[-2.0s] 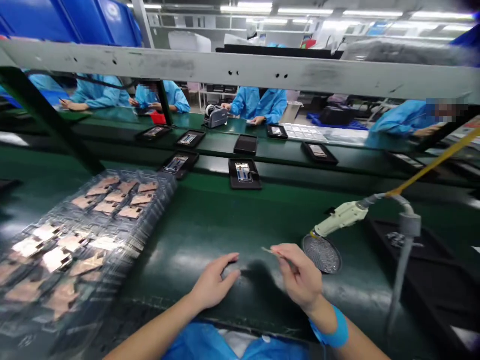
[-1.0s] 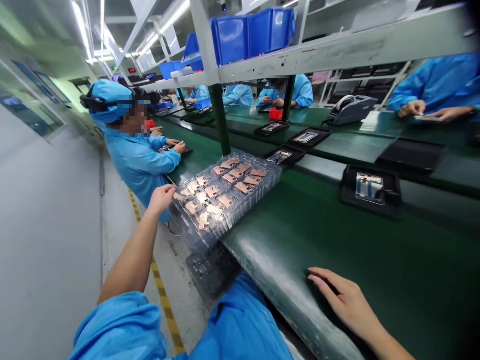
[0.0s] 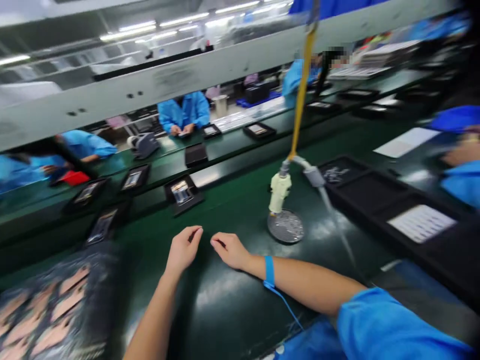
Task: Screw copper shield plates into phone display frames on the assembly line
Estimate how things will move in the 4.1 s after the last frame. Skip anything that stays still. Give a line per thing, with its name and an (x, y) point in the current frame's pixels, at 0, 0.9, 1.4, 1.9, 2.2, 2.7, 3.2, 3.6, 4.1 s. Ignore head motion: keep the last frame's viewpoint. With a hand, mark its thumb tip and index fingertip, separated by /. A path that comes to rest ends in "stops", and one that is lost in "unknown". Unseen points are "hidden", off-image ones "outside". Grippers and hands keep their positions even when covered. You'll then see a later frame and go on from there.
left hand: (200, 231)/(202, 231) (217, 233)/(222, 237) (217, 234)/(222, 238) (216, 235)/(222, 238) (214, 232)/(220, 233) (216, 232)/(222, 234) (216, 232)/(221, 233) (216, 233)/(215, 226) (213, 233)/(212, 224)

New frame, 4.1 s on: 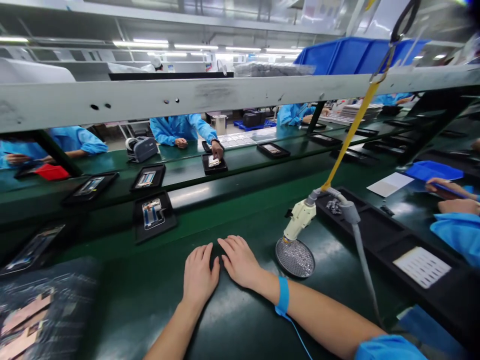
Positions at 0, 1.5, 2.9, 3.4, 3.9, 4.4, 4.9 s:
left hand: (214, 256)/(212, 245) (222, 265)/(219, 259) (224, 267)/(220, 257) (224, 267)/(221, 258) stops
right hand: (225, 256)/(217, 242) (226, 268)/(223, 256) (225, 271)/(219, 258) stops

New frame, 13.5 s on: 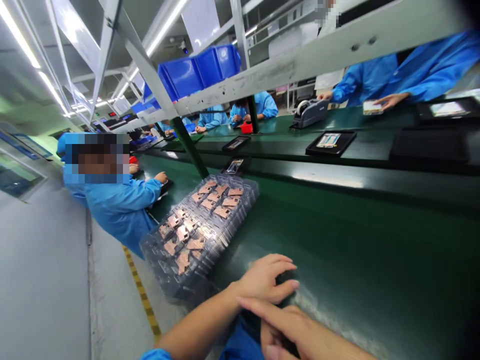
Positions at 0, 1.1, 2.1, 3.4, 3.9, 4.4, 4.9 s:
left hand: (298, 286)/(297, 269) (346, 248)/(343, 248) (347, 249)/(344, 249) (345, 236)/(342, 244) unknown

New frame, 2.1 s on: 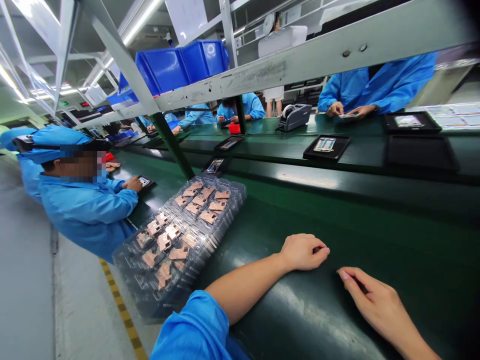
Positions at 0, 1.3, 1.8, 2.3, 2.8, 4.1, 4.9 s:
left hand: (329, 252)/(326, 252) (328, 240)/(325, 248) unknown
right hand: (340, 275)/(337, 277) (337, 262)/(332, 268) unknown

